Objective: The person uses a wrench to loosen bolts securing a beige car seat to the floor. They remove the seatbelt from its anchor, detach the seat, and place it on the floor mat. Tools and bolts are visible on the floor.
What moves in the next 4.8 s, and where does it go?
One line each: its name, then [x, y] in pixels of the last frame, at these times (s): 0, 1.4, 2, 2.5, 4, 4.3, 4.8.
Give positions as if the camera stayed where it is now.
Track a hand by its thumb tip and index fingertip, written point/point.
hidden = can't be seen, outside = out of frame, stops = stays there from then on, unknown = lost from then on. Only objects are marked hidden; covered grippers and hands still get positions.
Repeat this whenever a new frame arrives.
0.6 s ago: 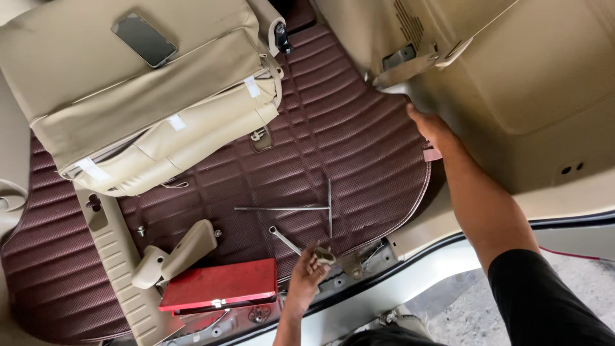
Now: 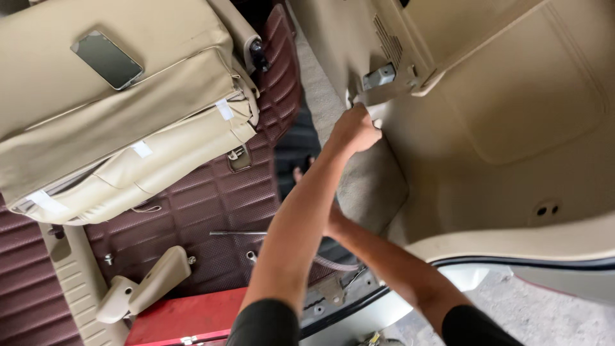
small beige anchor cap: [376, 123] [353, 105] [355, 103] [354, 104] [357, 102] [357, 101] [344, 117]
left hand: [373, 129]/[363, 120] [357, 112]/[352, 95] [355, 112]/[352, 92] [358, 111]/[351, 96] [363, 114]/[348, 96] [362, 108]/[351, 92] [368, 117]/[359, 95]
right hand: [291, 208]/[295, 172] [368, 164]/[382, 149] stops

